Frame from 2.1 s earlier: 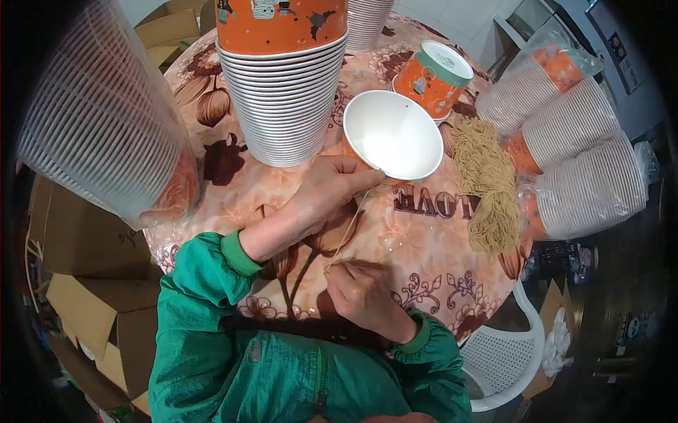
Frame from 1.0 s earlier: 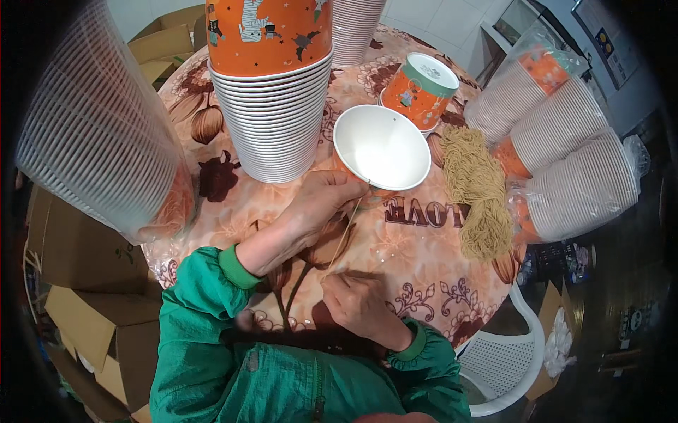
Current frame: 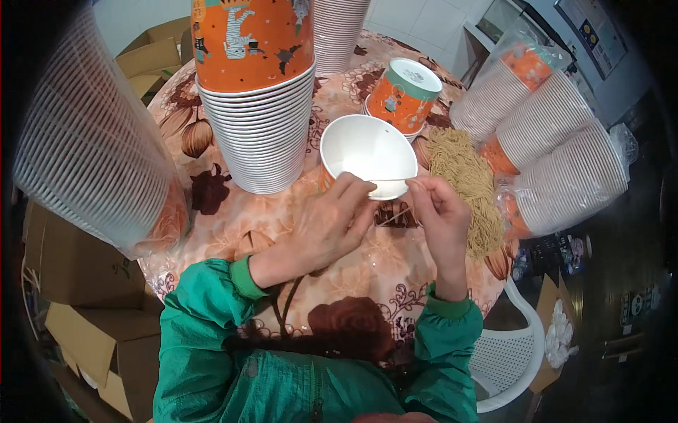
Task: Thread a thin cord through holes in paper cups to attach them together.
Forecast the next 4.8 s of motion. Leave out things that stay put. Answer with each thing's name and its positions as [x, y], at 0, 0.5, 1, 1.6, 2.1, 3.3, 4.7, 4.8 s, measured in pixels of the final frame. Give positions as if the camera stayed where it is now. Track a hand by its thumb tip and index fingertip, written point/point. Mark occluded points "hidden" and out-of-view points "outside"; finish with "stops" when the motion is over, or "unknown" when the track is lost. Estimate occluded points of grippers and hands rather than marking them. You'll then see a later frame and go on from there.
orange paper cup with white interior: [368, 159] [375, 179] [381, 172] [374, 162] [362, 152] stops
left hand: [371, 208]/[374, 194] [354, 166]/[348, 158] [379, 218]/[372, 202] [372, 211]/[371, 198] [348, 186]/[355, 176] [364, 222]/[353, 230] [351, 220]/[349, 221] [348, 216]/[347, 217]
right hand: [414, 186]/[410, 184] [416, 191]/[414, 190] [419, 196]/[417, 195] [409, 186]/[402, 188] [406, 196]/[397, 190] [430, 204]/[417, 204] [375, 230]/[377, 224] [376, 230]/[379, 225]

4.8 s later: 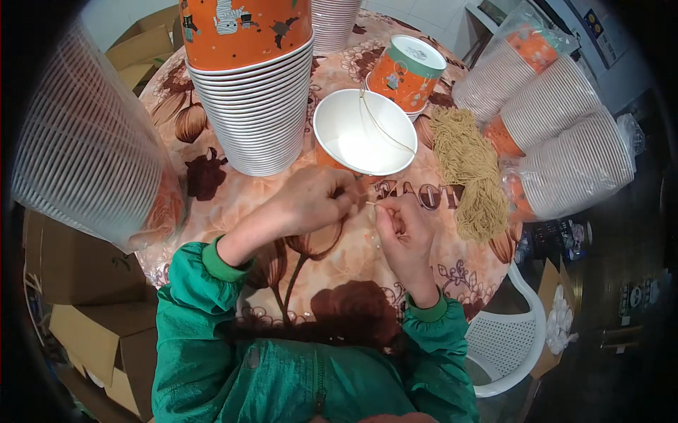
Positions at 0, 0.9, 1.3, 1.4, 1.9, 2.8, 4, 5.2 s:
thin tan cord: [408, 150] [396, 136] [397, 136] [398, 137] [399, 139] [395, 134] [385, 152] [394, 145]
left hand: [350, 197]/[349, 198] [375, 187]/[378, 172] [377, 188]/[381, 173] [378, 189]/[382, 173] [377, 177]/[378, 168] [371, 164]/[364, 162] [330, 163]/[330, 150] [348, 173]/[347, 175]
right hand: [380, 211]/[383, 206] [392, 193]/[395, 195] [389, 189]/[393, 192] [389, 189]/[392, 192] [387, 187]/[388, 188] [390, 189]/[393, 191] [363, 201]/[369, 199] [362, 185]/[365, 184]

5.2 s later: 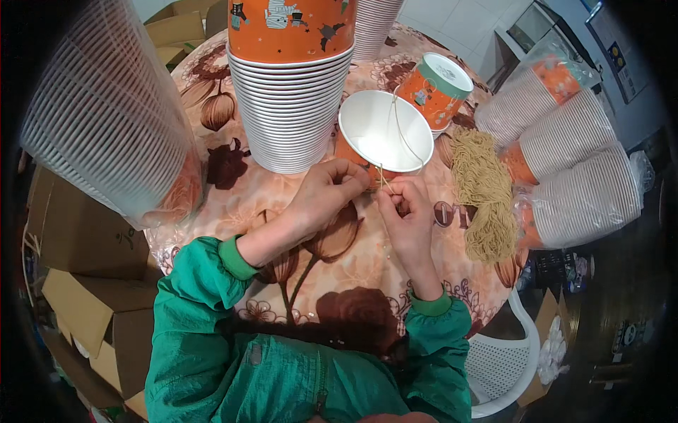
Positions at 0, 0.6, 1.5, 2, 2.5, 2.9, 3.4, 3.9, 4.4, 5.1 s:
thin tan cord: [416, 159] [414, 162] [406, 161] [406, 159] [400, 159] [394, 160] [382, 148] [381, 148] [384, 149] [378, 155]
left hand: [369, 181]/[367, 182] [377, 178]/[378, 180] [373, 174]/[372, 171] [372, 172]/[371, 171] [367, 168]/[367, 170] [368, 174]/[368, 172] [363, 176]/[357, 172] [360, 172]/[359, 161] [363, 183]/[371, 169] [361, 179]/[354, 175]
right hand: [381, 194]/[384, 194] [391, 196]/[395, 191] [386, 194]/[391, 183] [381, 182]/[383, 173] [374, 187]/[378, 185] [377, 189]/[381, 188] [377, 168]/[380, 162] [375, 169]/[377, 164] [383, 175]/[386, 171] [393, 175]/[392, 166]

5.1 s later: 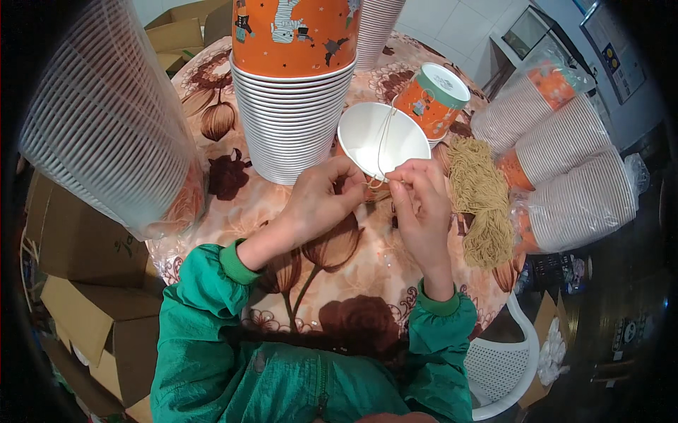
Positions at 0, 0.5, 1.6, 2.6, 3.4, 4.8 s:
thin tan cord: [380, 167] [389, 170] [393, 175] stops
left hand: [363, 190]/[357, 186] [369, 190]/[373, 187] [369, 200]/[370, 197] [371, 198]/[376, 196] [371, 196]/[370, 189] [375, 202]/[380, 187]
right hand: [395, 187]/[394, 178] [378, 203]/[382, 187] [383, 205]/[385, 195] [372, 210]/[383, 196] [374, 209]/[380, 190] [391, 203]/[400, 183]

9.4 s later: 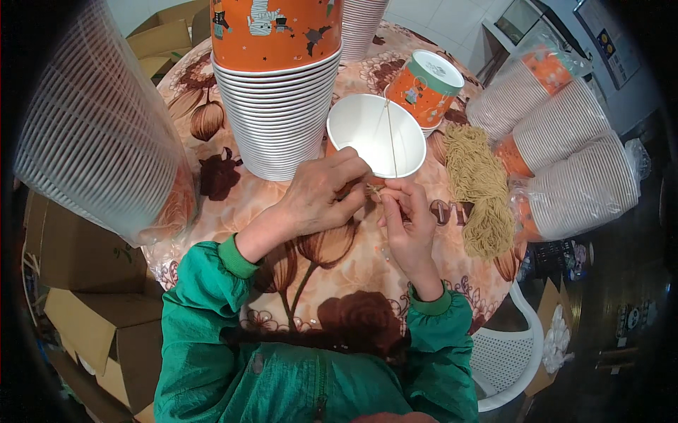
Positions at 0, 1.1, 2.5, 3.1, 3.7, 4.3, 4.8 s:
left hand: [361, 189]/[363, 179] [355, 178]/[356, 173] [364, 206]/[375, 187] [369, 195]/[369, 200] [361, 184]/[359, 188] [358, 182]/[360, 183] [364, 184]/[363, 186]
right hand: [387, 196]/[389, 183] [385, 199]/[387, 184] [382, 204]/[391, 185] [385, 209]/[391, 185] [382, 215]/[376, 192] [379, 216]/[376, 198] [382, 210]/[378, 199]

